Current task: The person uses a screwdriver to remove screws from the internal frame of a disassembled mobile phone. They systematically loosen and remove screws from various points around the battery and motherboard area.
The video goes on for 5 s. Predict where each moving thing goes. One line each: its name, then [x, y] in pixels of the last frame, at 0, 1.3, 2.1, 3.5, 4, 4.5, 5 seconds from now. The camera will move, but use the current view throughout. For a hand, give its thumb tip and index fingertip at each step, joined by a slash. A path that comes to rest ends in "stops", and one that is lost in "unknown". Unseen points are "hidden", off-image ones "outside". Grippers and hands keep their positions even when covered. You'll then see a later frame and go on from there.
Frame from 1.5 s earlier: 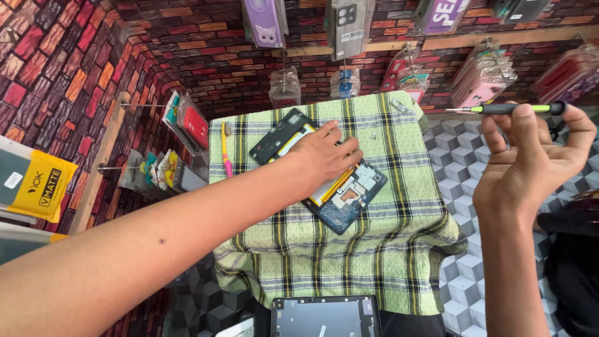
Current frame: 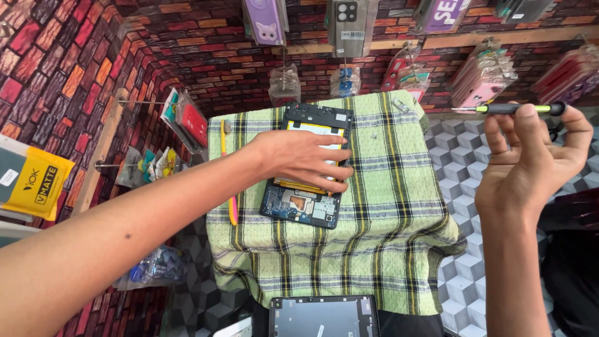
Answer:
black and green screwdriver: [513, 110] [475, 114] [421, 132] [401, 89] [392, 106] [413, 99] [413, 102]
left hand: [307, 160]/[348, 180] [307, 202]/[329, 116] [357, 216]/[350, 163] [366, 202]/[348, 158] [350, 156]/[351, 132] [335, 144]/[355, 126] [339, 145]/[364, 130]
right hand: [521, 112]/[556, 114] [488, 115]/[527, 106] [420, 137]/[457, 114] [399, 90]/[435, 69] [392, 105]/[423, 79] [412, 99]/[449, 84] [416, 100]/[452, 85]

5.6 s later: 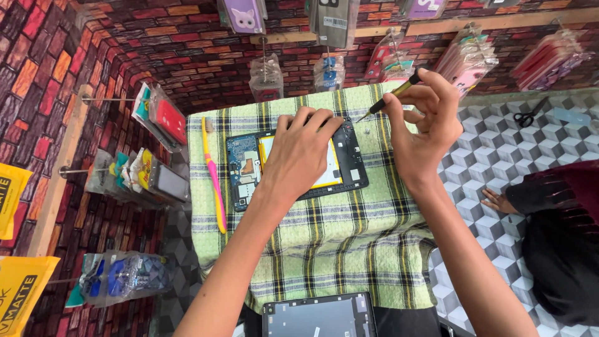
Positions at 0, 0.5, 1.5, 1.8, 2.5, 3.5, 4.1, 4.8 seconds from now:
black and green screwdriver: [388, 98] [388, 95] [375, 99] [373, 97] [351, 97] [369, 95] [365, 96] [370, 99]
right hand: [389, 95]/[422, 76] [388, 94]/[422, 73] [375, 98]/[404, 78] [372, 102]/[402, 72] [348, 100]/[356, 64] [357, 95]/[390, 66] [353, 102]/[384, 72] [357, 94]/[388, 64]

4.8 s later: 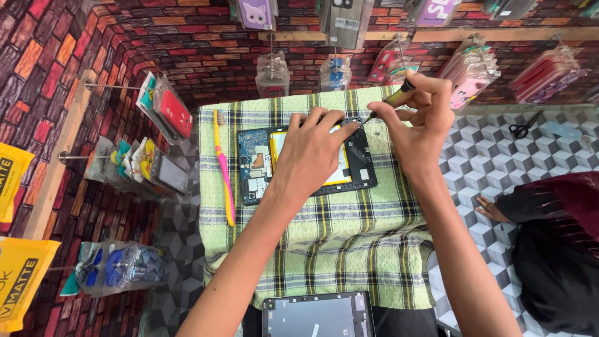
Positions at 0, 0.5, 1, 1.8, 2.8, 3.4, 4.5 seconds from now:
black and green screwdriver: [387, 103] [391, 102] [386, 105] [382, 104] [391, 105] [424, 95] [410, 95]
left hand: [335, 144]/[354, 124] [333, 144]/[353, 124] [335, 144]/[354, 126] [335, 145]/[355, 127] [328, 138]/[335, 115] stops
right hand: [374, 98]/[409, 69] [382, 99]/[424, 77] [369, 105]/[412, 76] [372, 104]/[404, 79] [376, 108]/[424, 76] [407, 93]/[454, 78] [398, 90]/[447, 76]

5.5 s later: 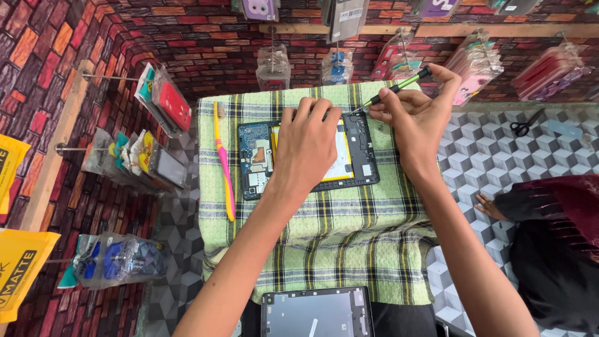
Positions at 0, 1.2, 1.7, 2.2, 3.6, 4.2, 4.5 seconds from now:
black and green screwdriver: [393, 90] [392, 89] [392, 88] [392, 88] [351, 90] [369, 81] [369, 85]
right hand: [386, 91]/[425, 68] [386, 91]/[426, 65] [382, 91]/[424, 64] [382, 91]/[423, 67] [351, 98]/[357, 64] [359, 87]/[387, 56] [355, 85]/[392, 57]

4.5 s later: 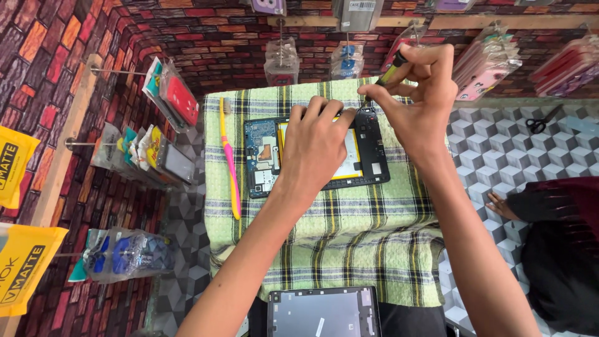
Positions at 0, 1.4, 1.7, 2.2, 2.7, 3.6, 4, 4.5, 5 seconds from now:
black and green screwdriver: [382, 81] [377, 78] [373, 79] [376, 80] [384, 80] [454, 91] [444, 92] [443, 97] [433, 118]
dark gray tablet back cover: [324, 315] [336, 318] [360, 331] [338, 336] stops
left hand: [337, 135]/[350, 111] [354, 316]/[354, 297] [374, 334]/[379, 303] [340, 99]/[351, 75] [343, 104]/[352, 96] [374, 135]/[361, 104] [375, 135]/[362, 104] [374, 135]/[361, 106] [373, 135]/[361, 109]
right hand: [367, 81]/[407, 52] [369, 77]/[394, 46] [365, 84]/[386, 51] [359, 77]/[393, 46] [382, 95]/[412, 61] [439, 96]/[493, 81] [435, 96]/[484, 87] [437, 100]/[491, 82] [428, 126]/[475, 101]

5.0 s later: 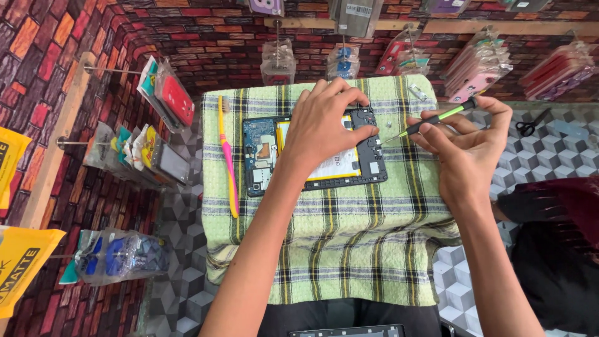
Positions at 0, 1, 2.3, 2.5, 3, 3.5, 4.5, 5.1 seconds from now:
black and green screwdriver: [433, 120] [431, 123] [399, 123] [398, 122] [407, 119] [393, 124] [399, 124] [390, 128]
right hand: [428, 128]/[475, 103] [426, 128]/[472, 107] [393, 122]/[425, 92] [405, 129]/[429, 108] [402, 115]/[440, 89] [397, 131]/[419, 108] [387, 124]/[429, 103] [381, 129]/[411, 110]

